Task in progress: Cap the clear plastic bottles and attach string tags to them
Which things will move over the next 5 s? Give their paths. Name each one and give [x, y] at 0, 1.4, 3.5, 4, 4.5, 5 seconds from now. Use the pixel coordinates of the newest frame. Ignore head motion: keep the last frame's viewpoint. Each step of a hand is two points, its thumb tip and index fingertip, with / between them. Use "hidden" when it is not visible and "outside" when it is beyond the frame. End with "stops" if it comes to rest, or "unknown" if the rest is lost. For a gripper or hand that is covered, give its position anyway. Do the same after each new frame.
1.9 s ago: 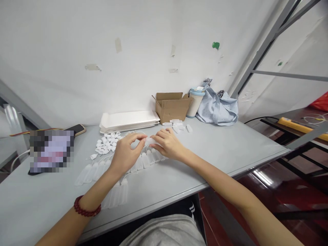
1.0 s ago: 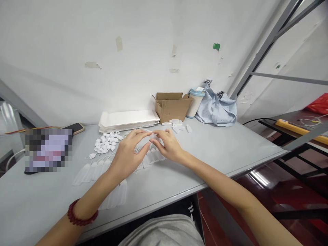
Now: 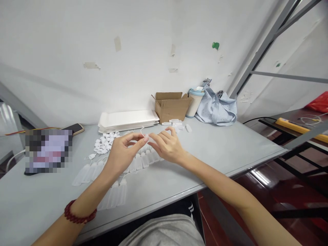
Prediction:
clear plastic bottle: [151, 139] [152, 144] [129, 192] stops
clear plastic bottle: hidden hidden hidden hidden [174, 125] [160, 133]
left hand: [149, 137]/[147, 139] [151, 149]/[155, 135] [125, 150]/[125, 141] [127, 142]/[127, 144] [130, 141]/[130, 146] [135, 137]/[135, 139]

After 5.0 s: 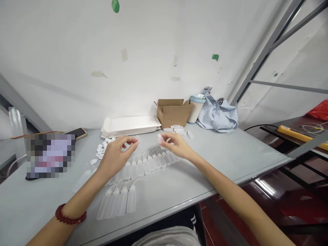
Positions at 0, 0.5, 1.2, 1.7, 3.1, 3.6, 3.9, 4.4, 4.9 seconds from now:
clear plastic bottle: [162, 139] [148, 148] [148, 149] [153, 147] [154, 156] [140, 205] [140, 201] stops
white string tag: [136, 139] [142, 138] [139, 136] [147, 138] [153, 136] [145, 179] stops
left hand: [138, 142]/[138, 144] [141, 146]/[143, 146] [143, 144]/[144, 140] [129, 143]/[130, 141] [154, 163]/[156, 149] [137, 212]/[144, 194] [135, 206]/[143, 189] [138, 190]/[142, 177] [139, 151]/[141, 155]
right hand: [159, 142]/[159, 142] [149, 155]/[147, 144] [151, 153]/[148, 146] [152, 150]/[150, 144] [156, 143]/[156, 144] [162, 135]/[162, 138] [162, 135]/[163, 137] [168, 130]/[167, 133] [184, 130]/[180, 129]

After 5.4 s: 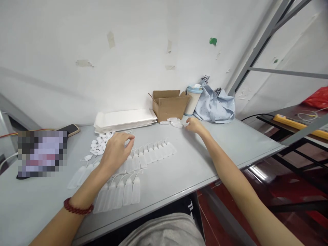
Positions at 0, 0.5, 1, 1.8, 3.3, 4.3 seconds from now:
clear plastic bottle: [184, 124] [150, 139] [146, 143] [148, 141] [146, 190] [145, 188]
white string tag: [131, 137] [137, 137] [140, 137] [140, 133] [150, 170] [145, 170]
left hand: [133, 139]/[135, 140] [139, 138]/[136, 137] [142, 140]/[143, 140] [146, 141]/[146, 143] [143, 196]/[152, 177] [126, 136]/[127, 136]
right hand: [188, 127]/[185, 123] [154, 142]/[150, 136] [149, 148]/[145, 138] [150, 146]/[146, 138] [158, 128]/[158, 134] [166, 122]/[165, 126]

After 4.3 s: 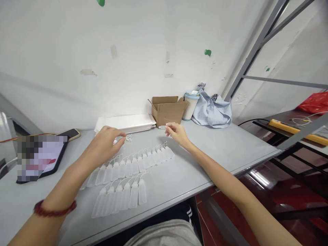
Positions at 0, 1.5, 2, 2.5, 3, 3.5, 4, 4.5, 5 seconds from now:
clear plastic bottle: hidden [147, 143] [147, 145] [147, 142] [151, 146] [151, 150] [156, 178] [151, 188] [151, 189]
white string tag: hidden [138, 140] [143, 141] [142, 137] [146, 131] [147, 131] [148, 145] [148, 158] [149, 171]
left hand: [125, 140]/[127, 141] [138, 141]/[138, 142] [144, 145]/[146, 144] [144, 144]/[146, 144] [151, 151]/[150, 140] [151, 155]/[154, 142] [155, 186]/[160, 172] [151, 197]/[149, 185] [139, 149]/[138, 153]
right hand: [165, 127]/[163, 130] [150, 145]/[148, 138] [148, 149]/[145, 140] [149, 146]/[147, 140] [151, 143]/[145, 142] [149, 145]/[142, 149] [165, 139]/[160, 137] [166, 133]/[163, 132] [170, 129]/[167, 128]

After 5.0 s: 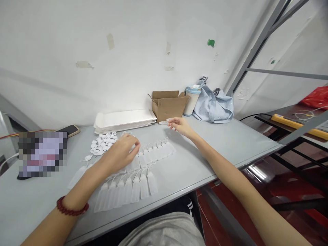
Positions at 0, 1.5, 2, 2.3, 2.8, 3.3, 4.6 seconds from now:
clear plastic bottle: hidden [173, 124] [149, 141] [150, 140] [151, 142] [149, 140] [160, 182]
white string tag: hidden [129, 134] [143, 142] [144, 139] [146, 139] [141, 130] hidden
left hand: [139, 145]/[138, 149] [133, 134]/[131, 136] [148, 142]/[144, 145] [145, 138]/[146, 144] [147, 140]/[146, 143] [149, 141]/[146, 140] [163, 196]/[161, 179]
right hand: [171, 124]/[168, 124] [177, 128]/[173, 125] [151, 145]/[148, 140] [152, 143]/[149, 139] [151, 145]/[147, 141] [150, 145]/[146, 138] [165, 119]/[163, 132]

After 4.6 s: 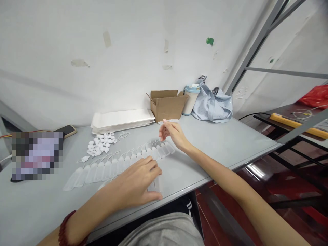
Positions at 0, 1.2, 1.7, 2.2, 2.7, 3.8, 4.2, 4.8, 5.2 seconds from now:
clear plastic bottle: hidden [162, 123] [162, 123] [162, 124] [158, 128] [145, 139] [147, 138] [147, 140] [147, 142]
white string tag: [124, 135] [124, 135] [125, 134] [125, 133] [121, 132] [132, 141] [141, 139] [142, 139] [143, 140]
left hand: [161, 197]/[159, 180] [125, 137]/[125, 140] [121, 139]/[129, 135] [122, 137]/[130, 133] [128, 129]/[127, 130] [141, 135]/[140, 135] [143, 137]/[144, 137] [144, 137]/[147, 137] [147, 140]/[151, 141]
right hand: [163, 119]/[161, 132] [163, 122]/[164, 127] [170, 126]/[166, 123] [167, 127]/[161, 127] [158, 128]/[162, 127] [148, 142]/[146, 138] [149, 141]/[148, 135] [149, 144]/[148, 134] [147, 148]/[141, 134]

